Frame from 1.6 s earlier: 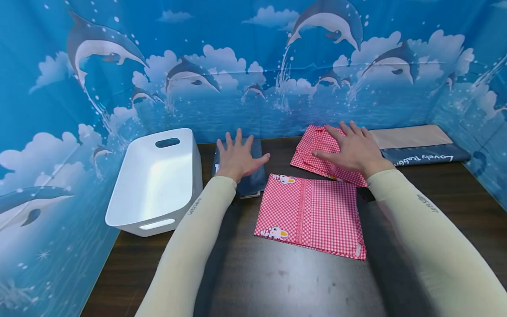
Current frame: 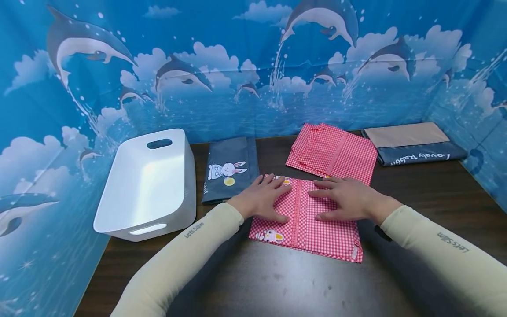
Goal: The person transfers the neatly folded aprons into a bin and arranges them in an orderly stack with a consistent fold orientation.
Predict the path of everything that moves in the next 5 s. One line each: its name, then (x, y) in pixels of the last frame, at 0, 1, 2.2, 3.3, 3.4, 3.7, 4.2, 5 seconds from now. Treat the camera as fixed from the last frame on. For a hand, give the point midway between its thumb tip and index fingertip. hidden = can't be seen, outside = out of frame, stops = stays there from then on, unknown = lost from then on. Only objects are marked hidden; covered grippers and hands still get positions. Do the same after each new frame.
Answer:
red gingham folded apron: (309, 217) (312, 216) (315, 226) (315, 230) (315, 230) (314, 228) (312, 226) (308, 219)

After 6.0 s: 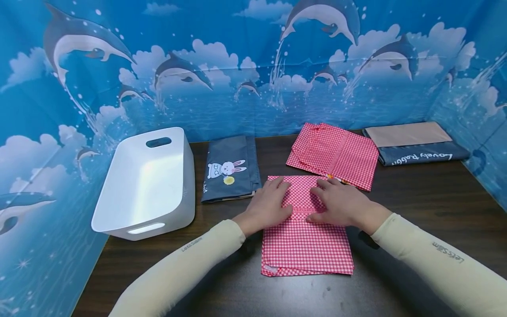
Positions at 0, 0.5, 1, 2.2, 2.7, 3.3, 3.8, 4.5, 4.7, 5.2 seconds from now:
red gingham folded apron: (305, 223) (305, 223) (305, 224) (304, 224) (306, 221) (305, 223) (305, 224) (306, 224) (306, 224) (299, 205)
left hand: (286, 197) (275, 205) (275, 201) (262, 194) (265, 194) (270, 203) (269, 205) (269, 206) (269, 205) (260, 188)
right hand: (304, 205) (324, 203) (318, 207) (320, 196) (323, 194) (317, 206) (319, 210) (319, 209) (320, 207) (314, 191)

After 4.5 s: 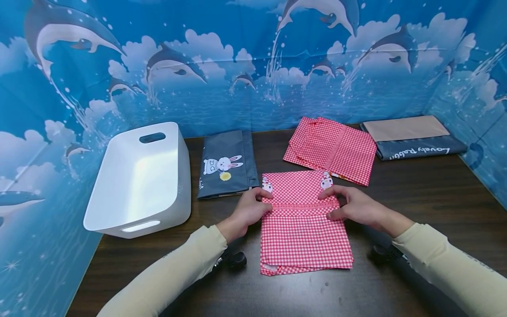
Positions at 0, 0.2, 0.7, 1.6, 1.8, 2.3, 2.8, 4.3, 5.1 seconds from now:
red gingham folded apron: (303, 220) (304, 221) (296, 202) (290, 180) (292, 177) (295, 180) (299, 186) (304, 171) (298, 168)
left hand: (266, 202) (266, 202) (257, 184) (250, 162) (250, 161) (254, 168) (254, 173) (259, 170) (259, 165)
right hand: (317, 205) (317, 203) (312, 187) (308, 166) (309, 162) (310, 164) (310, 166) (317, 153) (316, 154)

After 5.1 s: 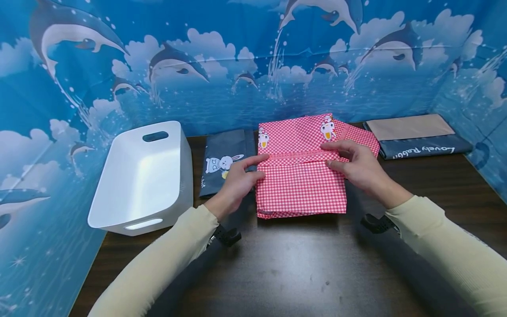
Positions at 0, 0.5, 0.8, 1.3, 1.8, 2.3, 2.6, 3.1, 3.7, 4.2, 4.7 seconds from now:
red gingham folded apron: (299, 167) (293, 163) (293, 163) (281, 161) (246, 158) (212, 159) (192, 159) (158, 166) (143, 174) (142, 177) (138, 178)
left hand: (261, 164) (255, 154) (254, 154) (241, 153) (206, 150) (172, 153) (152, 153) (119, 157) (101, 167) (101, 171) (93, 173)
right hand: (318, 153) (315, 151) (314, 150) (302, 149) (271, 147) (238, 144) (218, 145) (184, 151) (167, 164) (166, 168) (164, 169)

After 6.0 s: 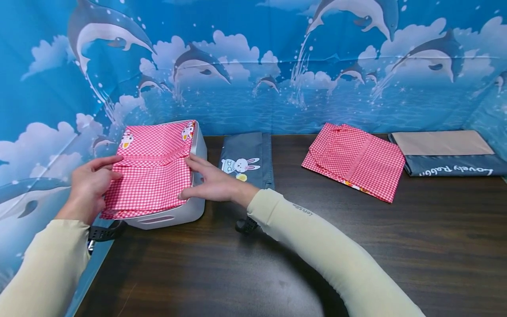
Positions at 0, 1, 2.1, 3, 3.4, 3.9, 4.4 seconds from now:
red gingham folded apron: (151, 171) (151, 175) (163, 187) stops
left hand: (111, 163) (112, 163) (130, 165) (167, 162) (191, 166) (200, 172) (200, 173)
right hand: (176, 174) (177, 176) (180, 178) (202, 171) (258, 162) (345, 161) (349, 173)

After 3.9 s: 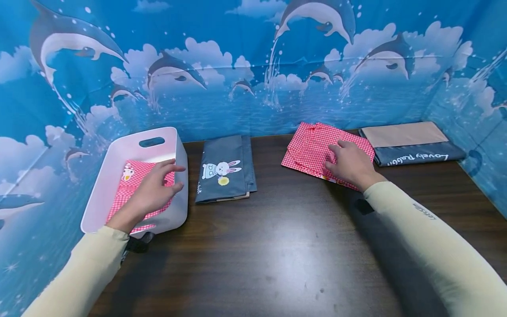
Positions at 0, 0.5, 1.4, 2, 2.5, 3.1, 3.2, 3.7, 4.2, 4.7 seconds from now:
red gingham folded apron: (330, 154) (329, 154) (315, 168) (314, 172) (314, 176) (313, 180) stops
left hand: (179, 177) (179, 178) (180, 180) (181, 180) (181, 178) (181, 177) (180, 175) (257, 168) (299, 177) (299, 181)
right hand: (320, 157) (325, 168) (316, 173) (319, 185) (314, 197) (309, 201) (311, 197) (317, 175) stops

